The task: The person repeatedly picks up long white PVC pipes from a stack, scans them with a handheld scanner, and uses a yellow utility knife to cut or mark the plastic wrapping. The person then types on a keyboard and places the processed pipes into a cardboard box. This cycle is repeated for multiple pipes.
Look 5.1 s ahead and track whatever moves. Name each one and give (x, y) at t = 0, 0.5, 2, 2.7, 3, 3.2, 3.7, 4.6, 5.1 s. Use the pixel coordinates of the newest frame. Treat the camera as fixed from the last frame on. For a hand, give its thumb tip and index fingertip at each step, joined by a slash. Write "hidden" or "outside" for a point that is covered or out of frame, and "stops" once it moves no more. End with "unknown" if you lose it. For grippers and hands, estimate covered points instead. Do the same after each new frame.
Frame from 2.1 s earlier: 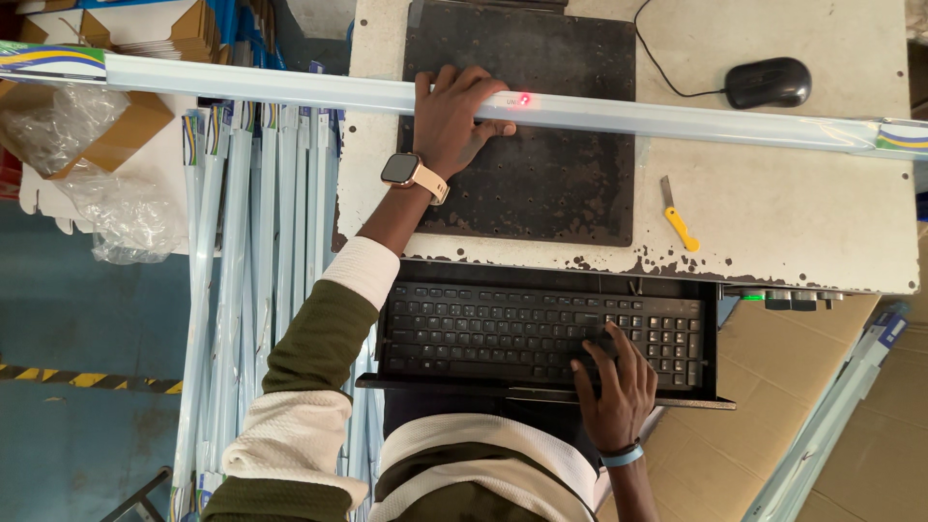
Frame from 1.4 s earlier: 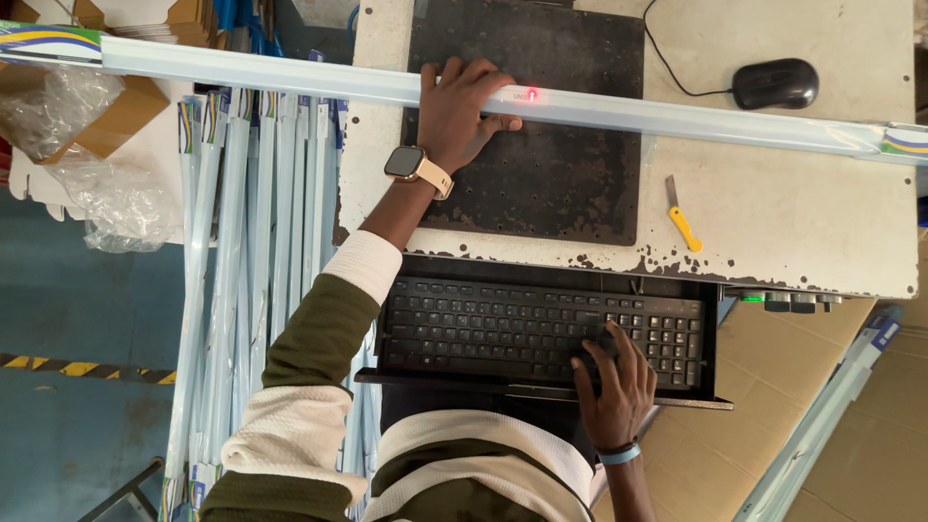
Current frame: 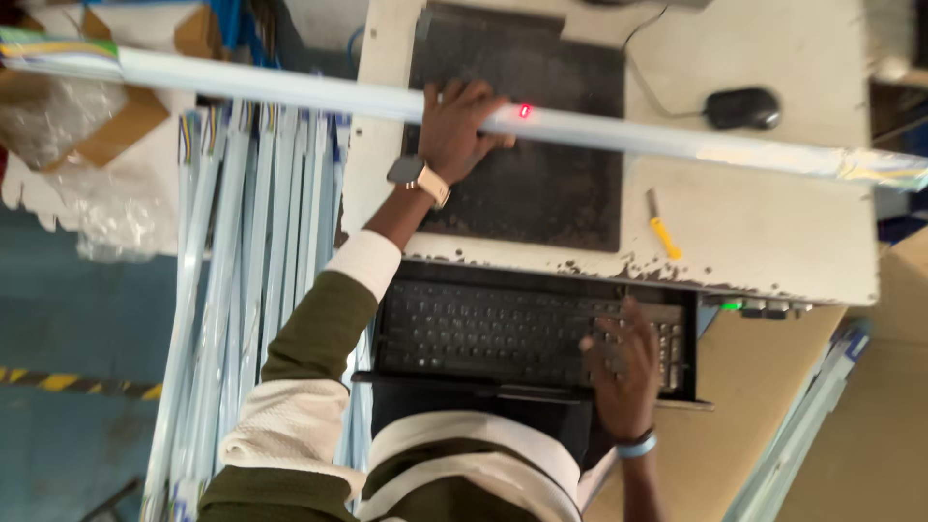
long white wrapped tube: (476, 113) (170, 230) hidden hidden hidden hidden hidden hidden hidden
long white wrapped tube: hidden hidden hidden hidden (678, 501) (676, 511) outside (734, 318) (601, 287)
yellow utility knife: (661, 231) (654, 201) (729, 304) hidden hidden hidden hidden hidden hidden
left hand: (513, 145)/(507, 105) (242, 258)/(144, 241) (415, 335)/(434, 311) (454, 304)/(454, 292) (436, 291)/(432, 274) (438, 296)/(433, 282) (490, 328)/(489, 315) (565, 385)/(580, 364) (586, 307)/(591, 260)
right hand: (588, 337)/(604, 319) (660, 230)/(653, 225) (721, 310)/(731, 304) (682, 507)/(685, 520) (639, 514)/outside (642, 509)/outside (652, 520)/outside (812, 462)/(840, 492) (707, 325)/(698, 328)

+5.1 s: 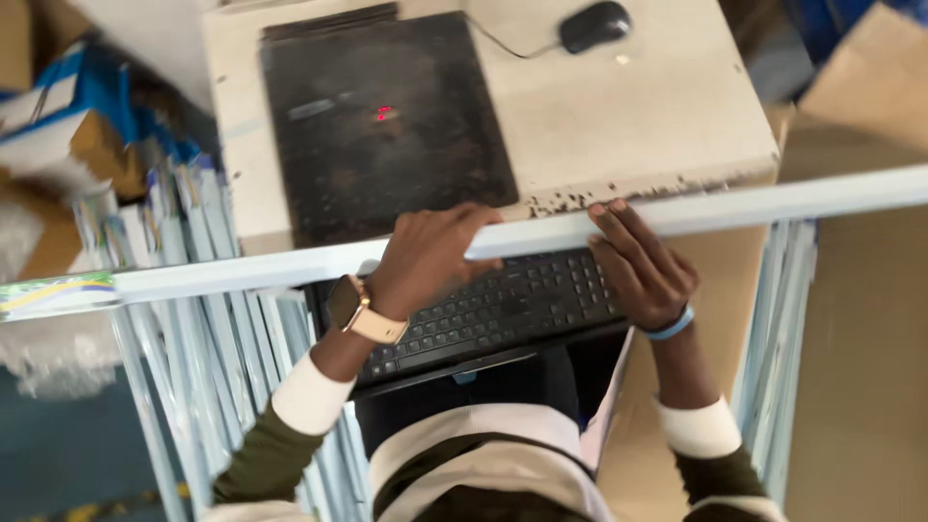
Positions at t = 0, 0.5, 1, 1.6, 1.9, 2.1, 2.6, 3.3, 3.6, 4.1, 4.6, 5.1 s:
long white wrapped tube: (508, 238) (414, 186) (446, 186) (435, 198) stops
yellow utility knife: hidden (551, 274) (507, 241) (467, 211) (461, 211) (462, 211) (459, 215) (516, 197) (508, 194) (503, 195) (506, 206) hidden
left hand: (502, 261)/(493, 216) (433, 199)/(412, 175) (444, 197)/(435, 183) (446, 203)/(440, 185) stops
right hand: (609, 237)/(603, 243) (526, 280)/(532, 258) (489, 232)/(488, 226) (454, 196)/(462, 201) (445, 195)/(456, 203) (444, 197)/(457, 203) (444, 197)/(456, 208) (502, 184)/(507, 187) (493, 178)/(500, 183) (489, 180)/(497, 185) (494, 195)/(504, 202) (462, 191)/(459, 184)

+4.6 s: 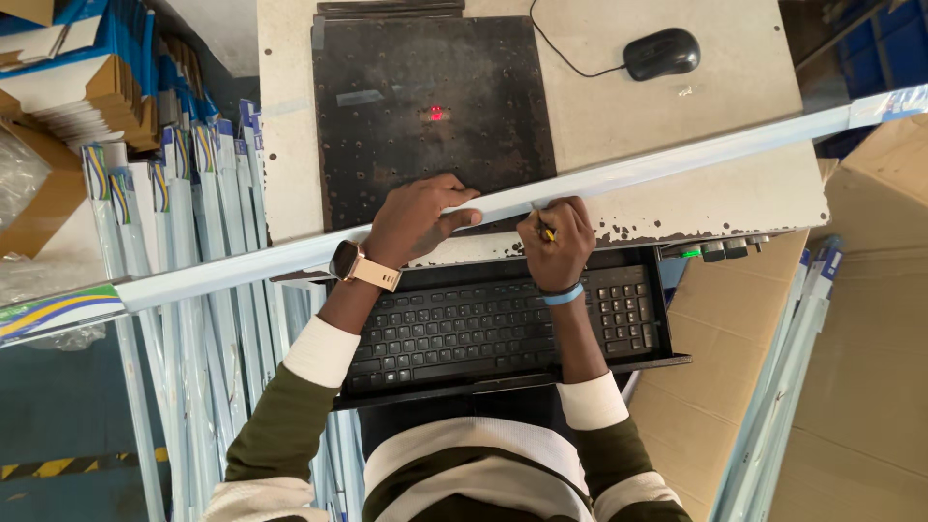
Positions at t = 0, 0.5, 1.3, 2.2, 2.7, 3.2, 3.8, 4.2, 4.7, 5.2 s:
left hand: (486, 220)/(478, 199) (483, 218)/(480, 195) (484, 219)/(480, 195) (485, 217)/(481, 198) (485, 219)/(482, 198) (485, 221)/(480, 197) (485, 220)/(481, 196) (485, 219)/(481, 198) (480, 218)/(478, 198) (513, 202)/(507, 183)
right hand: (533, 214)/(542, 223) (503, 207)/(502, 200) (502, 205)/(498, 197) (544, 192)/(546, 192) (530, 203)/(531, 201) (508, 218)/(507, 215) (515, 216)/(517, 212) (546, 209)/(546, 206) (559, 183)/(559, 182) (552, 165)/(557, 164)

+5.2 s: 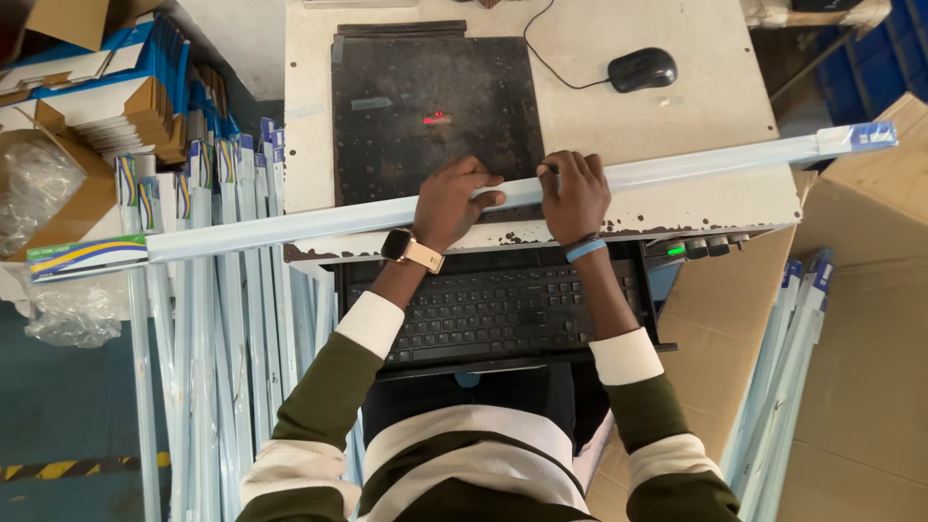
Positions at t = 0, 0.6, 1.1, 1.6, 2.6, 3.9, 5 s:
long white wrapped tube: (471, 197) (468, 200) (460, 203) (462, 205) (462, 203) (464, 197) (445, 205)
yellow utility knife: hidden (555, 179) (533, 205) (527, 208) (537, 191) (511, 196) (613, 247)
left hand: (507, 198)/(502, 182) (495, 192)/(496, 192) (499, 189)/(493, 189) (493, 188)/(491, 186) (492, 222)/(491, 182) (477, 195)/(466, 185) (456, 211)/(456, 202)
right hand: (543, 167)/(548, 165) (546, 171)/(547, 167) (520, 196)/(529, 192) (517, 196)/(527, 188) (511, 194)/(521, 175) (481, 196)/(493, 172) (569, 242)/(582, 225)

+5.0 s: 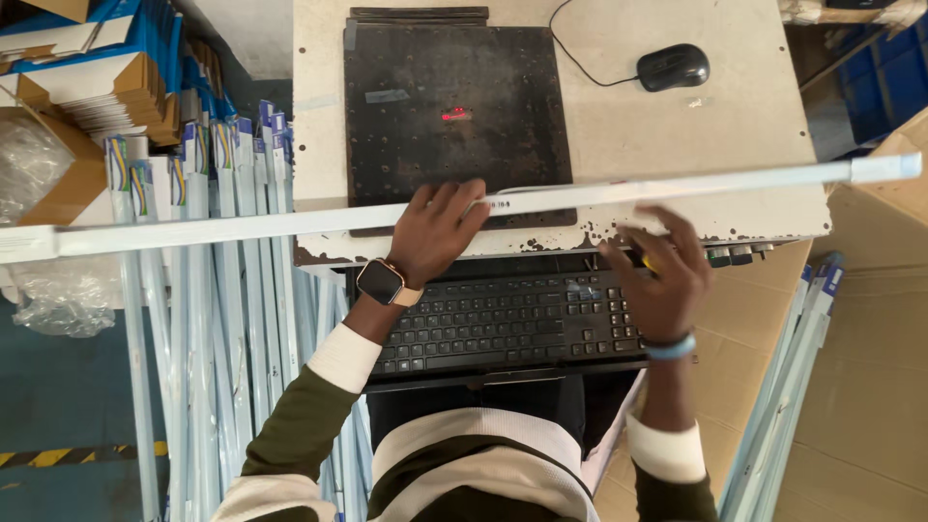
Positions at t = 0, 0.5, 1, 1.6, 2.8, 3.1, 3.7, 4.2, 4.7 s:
long white wrapped tube: (464, 207) (444, 142) (448, 113) stops
yellow utility knife: (642, 260) (527, 141) hidden hidden hidden hidden hidden hidden hidden
left hand: (475, 215)/(476, 205) (436, 164)/(433, 129) (459, 133)/(439, 99) stops
right hand: (594, 251)/(610, 235) (504, 156)/(516, 120) (496, 130)/(517, 93) (584, 262)/(573, 264) (562, 342)/(559, 331) stops

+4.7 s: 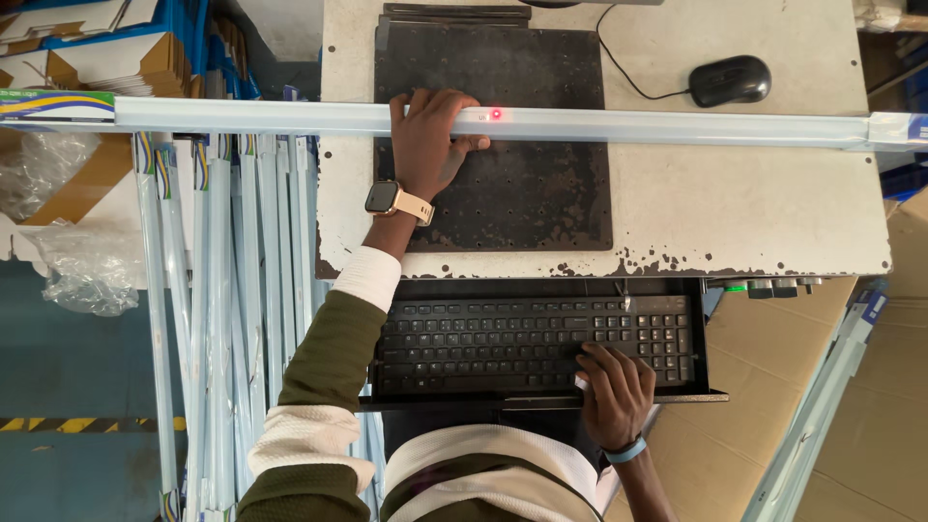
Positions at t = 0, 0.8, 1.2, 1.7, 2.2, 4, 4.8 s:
long white wrapped tube: (486, 122) (486, 122) (488, 121) (485, 127) (92, 339) hidden hidden
yellow utility knife: hidden hidden hidden hidden (656, 280) (744, 485) hidden
left hand: (490, 143)/(474, 112) (492, 144)/(475, 112) (493, 143)/(475, 112) (492, 148)/(484, 114) (136, 306)/(79, 316) unknown
right hand: (585, 367)/(583, 356) (585, 366)/(583, 356) (584, 367)/(583, 356) (593, 363)/(587, 352) (634, 260)/(631, 254) (718, 456)/(711, 454) (651, 476)/(653, 488)

